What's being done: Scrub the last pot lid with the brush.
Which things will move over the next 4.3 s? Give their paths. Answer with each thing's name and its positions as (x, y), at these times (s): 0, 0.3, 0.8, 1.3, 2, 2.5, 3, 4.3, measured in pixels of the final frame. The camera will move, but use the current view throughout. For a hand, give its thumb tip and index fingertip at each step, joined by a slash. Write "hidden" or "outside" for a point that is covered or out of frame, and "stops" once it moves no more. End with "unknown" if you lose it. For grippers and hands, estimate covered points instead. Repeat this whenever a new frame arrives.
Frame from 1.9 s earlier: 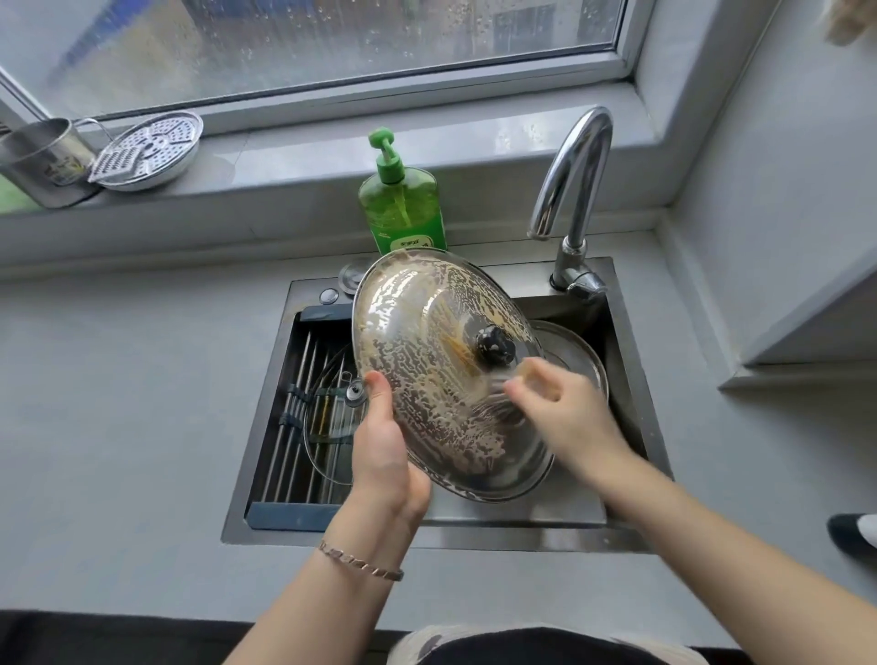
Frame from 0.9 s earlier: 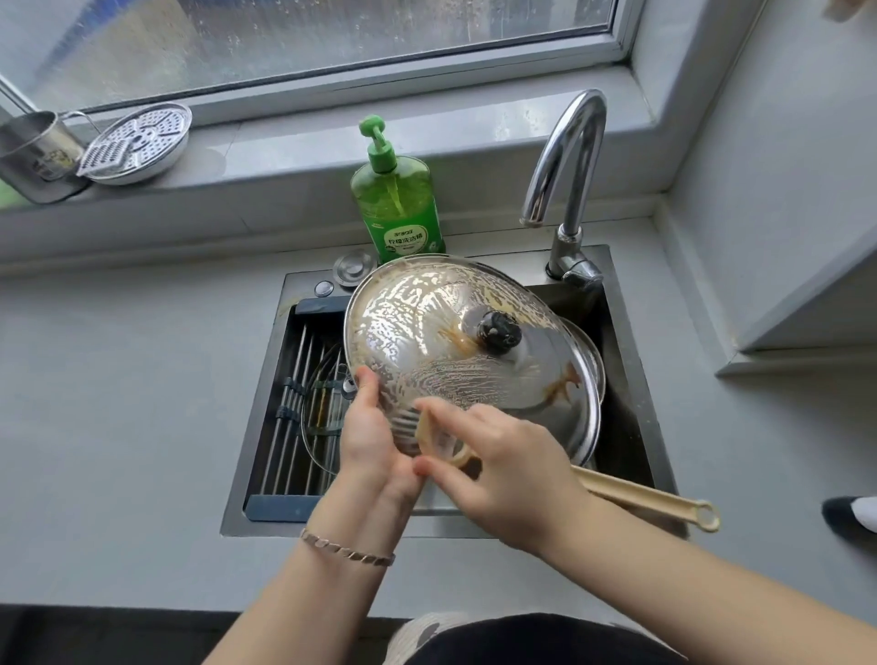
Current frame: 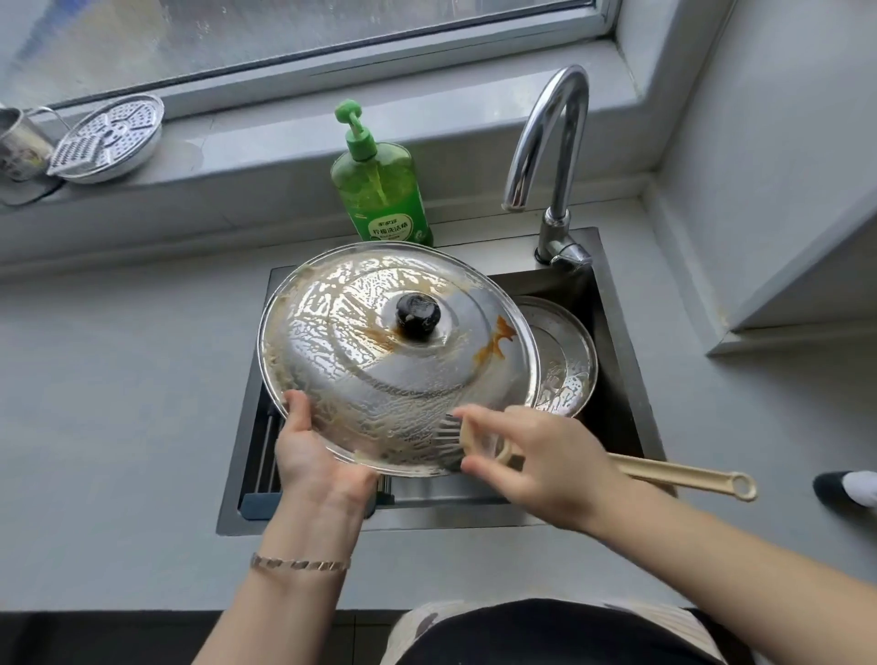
large steel pot lid with black knob: (399, 357) (406, 359) (420, 371) (430, 395) (422, 367) (401, 361) (436, 402) (381, 332)
long wooden-handled dish brush: (473, 439) (484, 427) (530, 359) (489, 353) (488, 337) (483, 369) (538, 343) (543, 314)
left hand: (309, 381)/(343, 364) (314, 381)/(353, 368) (329, 373)/(371, 370) (358, 363)/(385, 404) (364, 349)/(397, 403) (316, 343)/(346, 358) (327, 362)/(358, 371) (296, 363)/(354, 330)
right hand: (459, 468)/(437, 409) (464, 444)/(453, 398) (517, 353)/(521, 365) (481, 327)/(492, 349) (472, 337)/(477, 291) (474, 369)/(467, 362) (519, 333)/(510, 326) (530, 305)/(542, 293)

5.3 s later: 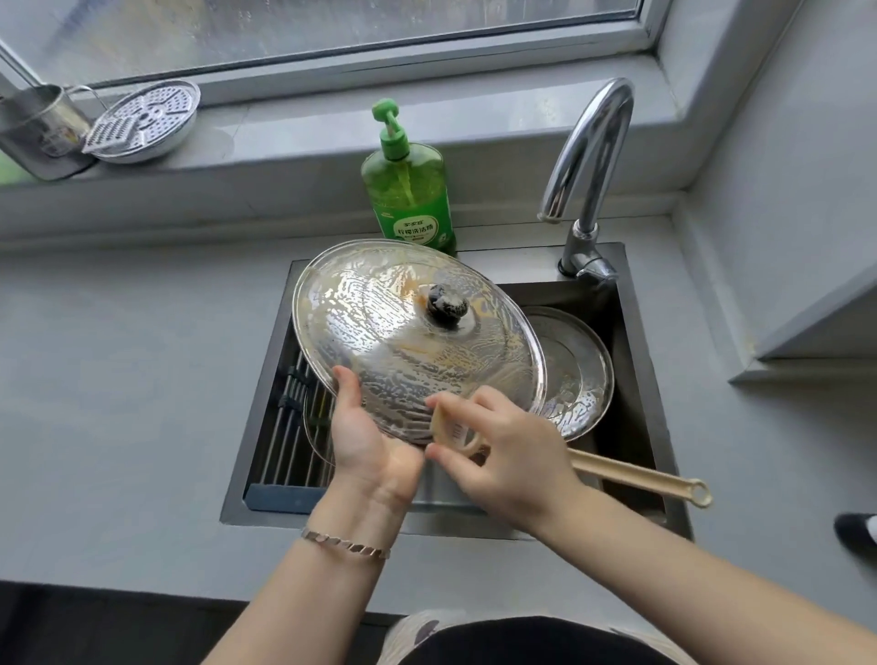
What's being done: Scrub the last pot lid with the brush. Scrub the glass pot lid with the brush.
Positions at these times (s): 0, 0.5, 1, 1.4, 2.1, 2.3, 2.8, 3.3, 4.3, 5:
large steel pot lid with black knob: (419, 340) (429, 353) (418, 363) (423, 365) (575, 394) (599, 408) (512, 396) (454, 420) stops
long wooden-handled dish brush: (452, 428) (435, 432) (533, 419) (532, 429) (741, 328) (711, 337) (592, 391) (560, 345) (414, 181) (414, 178)
left hand: (347, 358)/(410, 352) (351, 360)/(418, 360) (333, 372)/(394, 355) (335, 369)/(392, 356) (460, 399)/(490, 428) (465, 414)/(468, 426) (402, 423)/(411, 425) (413, 354)/(425, 353) (403, 104)/(414, 126) (396, 91)/(400, 117)
right hand: (425, 450)/(418, 401) (419, 463)/(407, 429) (515, 424)/(506, 396) (514, 437)/(502, 408) (688, 353)/(699, 344) (666, 366)/(681, 344) (565, 407)/(590, 393) (538, 367)/(568, 343) (420, 158)/(405, 192) (422, 154)/(406, 192)

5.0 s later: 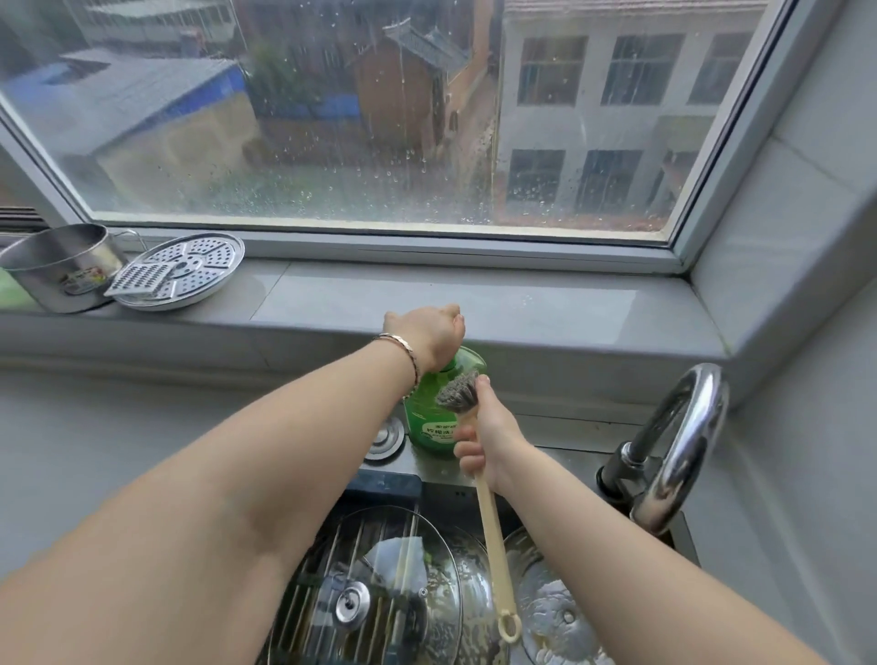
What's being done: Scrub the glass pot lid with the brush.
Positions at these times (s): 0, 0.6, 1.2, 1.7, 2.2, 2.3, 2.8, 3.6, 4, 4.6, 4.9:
long wooden-handled dish brush: (463, 399) (463, 393) (560, 646) outside outside outside outside (627, 617) (615, 613) outside outside
glass pot lid with metal rim: (370, 592) (370, 592) (364, 613) (364, 605) (353, 612) (346, 623) outside outside outside outside outside
left hand: (454, 307)/(451, 326) (455, 311)/(451, 327) outside outside outside outside outside outside outside outside outside
right hand: (474, 376)/(452, 412) (477, 370)/(451, 406) (551, 618)/(553, 661) (559, 639)/outside (564, 661)/outside outside outside (607, 619)/(595, 573) (589, 623)/(574, 569) outside outside

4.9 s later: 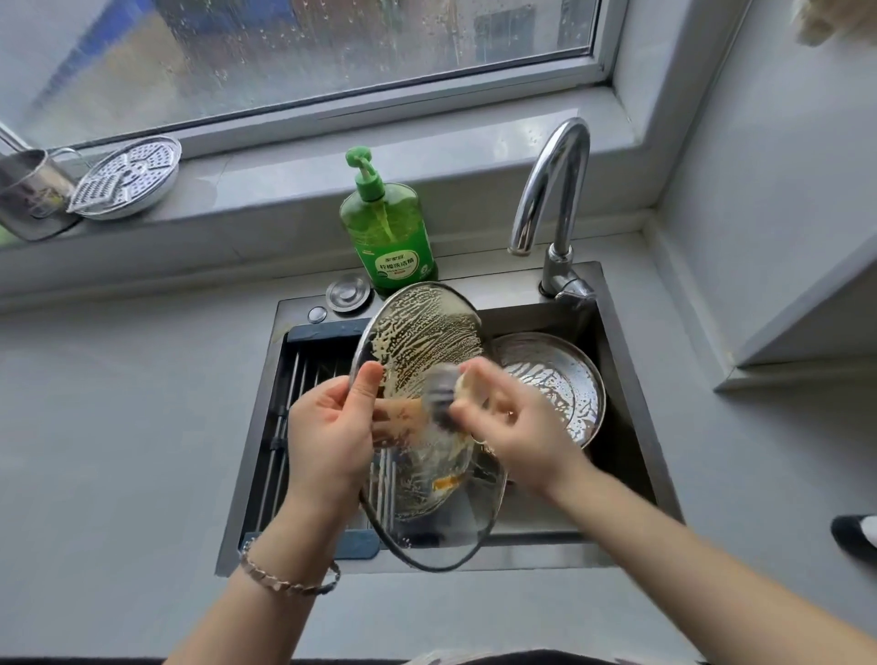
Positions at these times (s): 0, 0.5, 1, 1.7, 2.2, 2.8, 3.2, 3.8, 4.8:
long wooden-handled dish brush: (455, 395) (573, 379) (518, 388) (495, 381) (513, 371) (462, 347) (488, 319) (518, 332) (546, 383)
glass pot lid with metal rim: (429, 428) (427, 443) (432, 448) (463, 447) (466, 452) (464, 460) (458, 457) (459, 453) (473, 447)
left hand: (384, 363)/(389, 398) (372, 381)/(384, 411) (368, 377)/(381, 417) (385, 416)/(424, 385) (420, 511)/(445, 394) (412, 522)/(448, 409) (402, 521)/(455, 404) (390, 521)/(437, 397) (416, 514)/(425, 395)
right hand: (447, 403)/(443, 389) (520, 378)/(533, 402) (483, 427)/(486, 434) (492, 432)/(481, 421) (496, 383)/(498, 335) (447, 349)/(439, 317) (465, 315)/(472, 283) (502, 324)/(503, 301) (508, 409)/(528, 427)

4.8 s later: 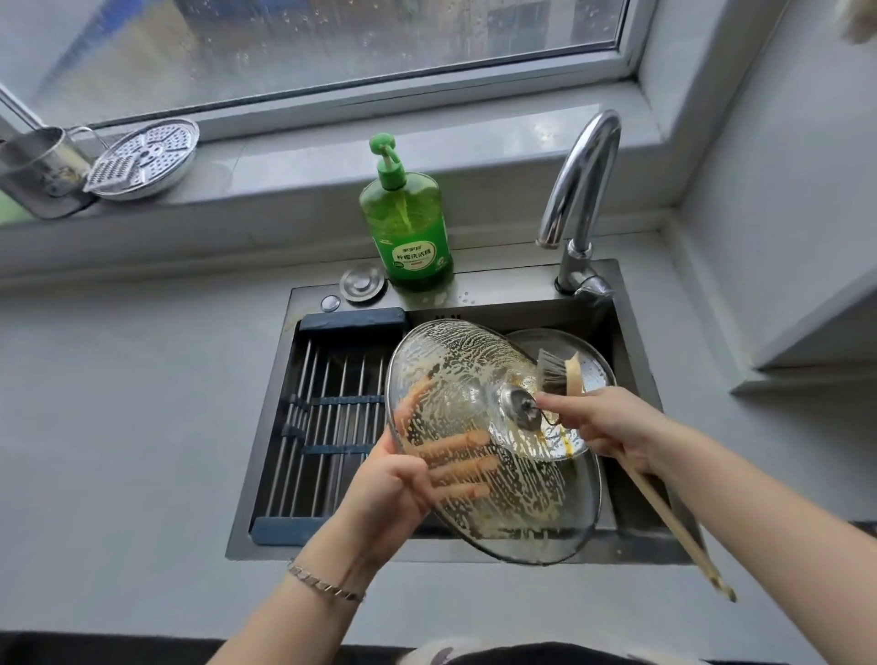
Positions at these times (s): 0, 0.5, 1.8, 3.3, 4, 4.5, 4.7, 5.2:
long wooden-handled dish brush: (567, 378) (585, 321) (527, 352) (499, 325) (548, 350) (513, 358) (570, 367) (539, 384)
glass pot lid with metal rim: (493, 439) (513, 412) (472, 448) (476, 456) (482, 451) (488, 450) (488, 462) (460, 433)
left hand: (438, 503)/(446, 385) (497, 526)/(491, 414) (413, 493)/(441, 367) (406, 496)/(445, 372) (401, 495)/(435, 361) (419, 489)/(435, 358) (396, 486)/(440, 371) (393, 459)/(398, 351)
right hand: (529, 403)/(547, 422) (535, 342)/(540, 360) (515, 344)/(515, 322) (488, 319)/(484, 297) (537, 345)/(534, 329) (512, 361)/(504, 331) (555, 359)/(553, 346) (543, 381)/(539, 357)

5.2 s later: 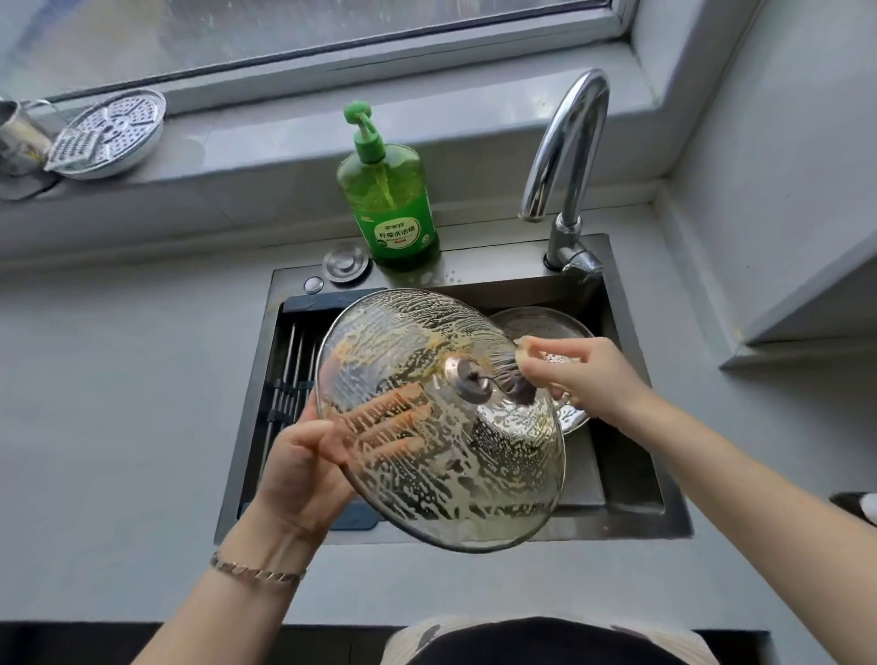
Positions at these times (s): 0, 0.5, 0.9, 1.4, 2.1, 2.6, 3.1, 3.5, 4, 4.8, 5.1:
long wooden-handled dish brush: (523, 365) (510, 379) (465, 351) (506, 441) (557, 299) (668, 223) (608, 325) (507, 377) (499, 374) (464, 332) (459, 354)
glass pot lid with metal rim: (440, 418) (434, 405) (430, 398) (439, 390) (541, 396) (532, 388) (491, 420) (485, 430) (504, 440) (518, 441) (504, 431)
left hand: (369, 448)/(376, 335) (366, 456)/(377, 335) (373, 470)/(376, 325) (395, 420)/(391, 346) (430, 372)/(441, 356) (431, 406)/(449, 392) (401, 471)/(412, 365) (417, 485)/(412, 368) (432, 490)/(426, 374) (459, 482)/(455, 371) (450, 476)/(449, 368)
right hand: (527, 362)/(523, 338) (508, 377)/(510, 343) (465, 351)/(468, 305) (475, 514)/(492, 404) (570, 297)/(576, 321) (596, 272)/(605, 261) (620, 348)/(619, 316) (513, 376)/(519, 331) (513, 384)/(493, 359) (472, 349)/(459, 320) (471, 370)/(455, 340)

